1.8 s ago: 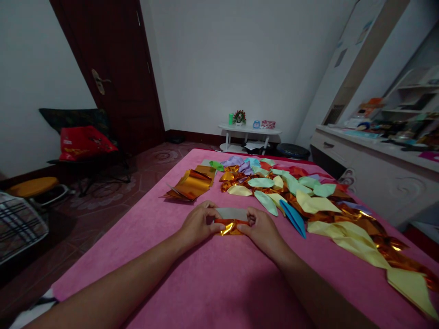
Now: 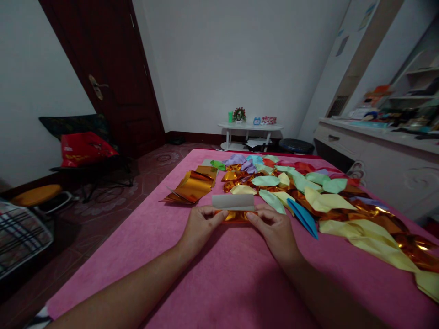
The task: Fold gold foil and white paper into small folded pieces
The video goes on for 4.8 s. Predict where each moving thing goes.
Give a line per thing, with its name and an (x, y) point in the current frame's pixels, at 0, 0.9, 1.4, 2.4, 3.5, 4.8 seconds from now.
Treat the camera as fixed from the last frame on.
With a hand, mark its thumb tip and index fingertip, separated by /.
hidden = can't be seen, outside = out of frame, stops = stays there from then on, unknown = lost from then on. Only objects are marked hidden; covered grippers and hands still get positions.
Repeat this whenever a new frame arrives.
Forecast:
gold foil sheet with white backing: (234, 208) (237, 208) (236, 207) (237, 209) (238, 211) (237, 221)
left hand: (230, 212)/(229, 219) (225, 211)/(227, 215) (225, 210)/(225, 213) (227, 212)/(224, 215) (228, 212)/(223, 218) (225, 225)/(230, 229)
right hand: (248, 213)/(248, 223) (249, 213)/(253, 220) (251, 210)/(254, 214) (252, 210)/(255, 215) (252, 210)/(254, 215) (252, 225)/(251, 226)

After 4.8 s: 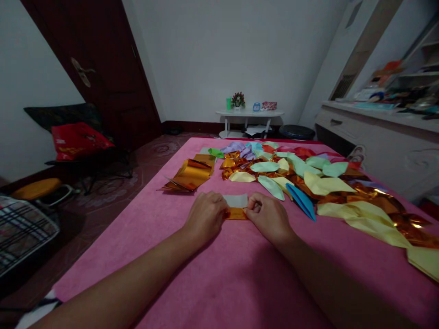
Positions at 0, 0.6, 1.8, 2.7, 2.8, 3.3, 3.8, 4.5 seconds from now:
gold foil sheet with white backing: (235, 207) (236, 207) (235, 208) (234, 204) (234, 205) (233, 204) (229, 193) (234, 203)
left hand: (224, 211)/(228, 215) (225, 215)/(229, 212) (236, 221)/(231, 215) (230, 215)/(231, 215) (229, 215)/(230, 215) (222, 211)/(214, 215) (212, 186)/(225, 207) (232, 205)/(231, 200)
right hand: (251, 210)/(250, 211) (250, 210)/(249, 210) (246, 223)/(241, 220) (246, 213)/(242, 216) (247, 213)/(245, 217) (249, 213)/(249, 216) (249, 202)/(244, 204) (241, 198)/(240, 198)

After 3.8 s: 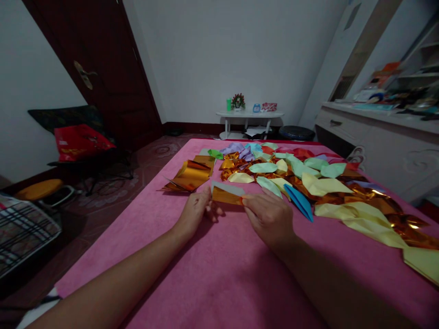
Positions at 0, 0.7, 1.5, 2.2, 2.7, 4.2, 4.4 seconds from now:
gold foil sheet with white backing: (228, 194) (232, 204) (230, 197) (232, 194) (231, 197) stops
left hand: (210, 187)/(224, 207) (230, 205)/(229, 200) (226, 199)/(221, 185) (221, 196)/(217, 175) (218, 191)/(215, 177) (231, 211)/(229, 195) (231, 210)/(230, 192)
right hand: (247, 203)/(242, 204) (239, 198)/(238, 199) (237, 202)/(239, 209) (244, 194)/(240, 207) (237, 201)/(237, 210) (241, 200)/(241, 204) (241, 202)/(241, 207)

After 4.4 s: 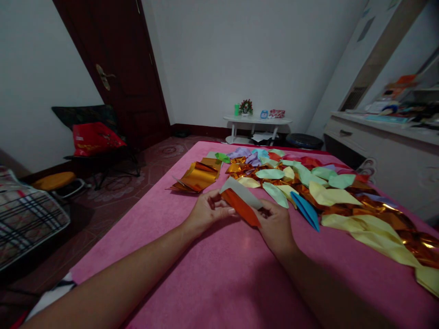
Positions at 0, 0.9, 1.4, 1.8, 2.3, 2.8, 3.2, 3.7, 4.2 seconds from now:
gold foil sheet with white backing: (241, 201) (213, 203) (231, 212) (234, 214) (233, 217) stops
left hand: (237, 213)/(237, 196) (221, 197)/(220, 201) (229, 200)/(224, 214) (234, 223)/(237, 218) (230, 231)/(232, 230) (235, 241)/(241, 238) (235, 233)/(238, 237) (232, 230)/(233, 236) (231, 231)/(229, 233)
right hand: (248, 206)/(247, 211) (251, 207)/(253, 189) (242, 221)/(233, 224) (245, 219)/(238, 223) (254, 225)/(241, 225) (246, 228)/(241, 229) (248, 230)/(242, 230) (246, 228)/(241, 229) (244, 228)/(241, 230)

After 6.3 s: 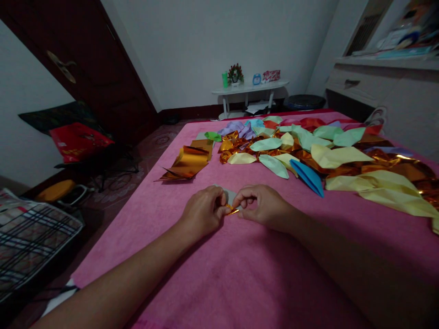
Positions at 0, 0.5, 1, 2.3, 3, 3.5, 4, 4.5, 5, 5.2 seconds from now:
gold foil sheet with white backing: (230, 201) (229, 190) (223, 176) (240, 214) (244, 222) (218, 220) (216, 217) (213, 222) (216, 224) (215, 225)
left hand: (226, 210)/(223, 209) (230, 194)/(226, 201) (232, 189)/(234, 200) (234, 195)/(231, 197) (237, 200)/(231, 196) (218, 196)/(221, 201) (217, 192)/(220, 197) (222, 199)/(222, 201) (222, 223)/(224, 210) (222, 224)/(225, 210)
right hand: (240, 213)/(234, 209) (240, 195)/(241, 200) (237, 196)/(236, 201) (236, 193)/(240, 194) (231, 197)/(244, 203) (234, 208)/(223, 195) (238, 215)/(217, 220) (224, 223)/(224, 232) (233, 228)/(224, 230) (232, 225)/(226, 231)

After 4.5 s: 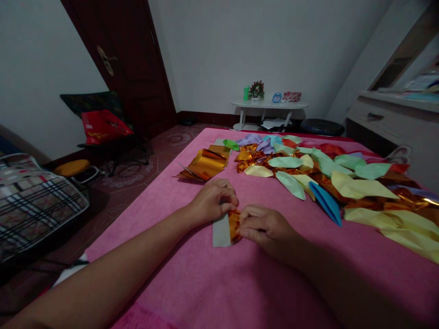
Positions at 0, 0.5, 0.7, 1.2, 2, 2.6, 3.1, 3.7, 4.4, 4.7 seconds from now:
left hand: (236, 207)/(237, 209) (235, 231)/(238, 218) (235, 231)/(238, 218) (234, 238)/(235, 219) (233, 238)/(236, 219) (226, 229)/(236, 219) (226, 229)/(235, 218) (232, 230)/(235, 218) (227, 227)/(235, 218) (227, 228)/(235, 219)
right hand: (238, 231)/(237, 240) (247, 238)/(238, 237) (246, 235)/(240, 239) (241, 229)/(239, 233) (239, 227)/(239, 232) (241, 227)/(239, 232) (237, 225)/(236, 226) (238, 224)/(234, 222) (238, 229)/(234, 233) (237, 233)/(236, 238)

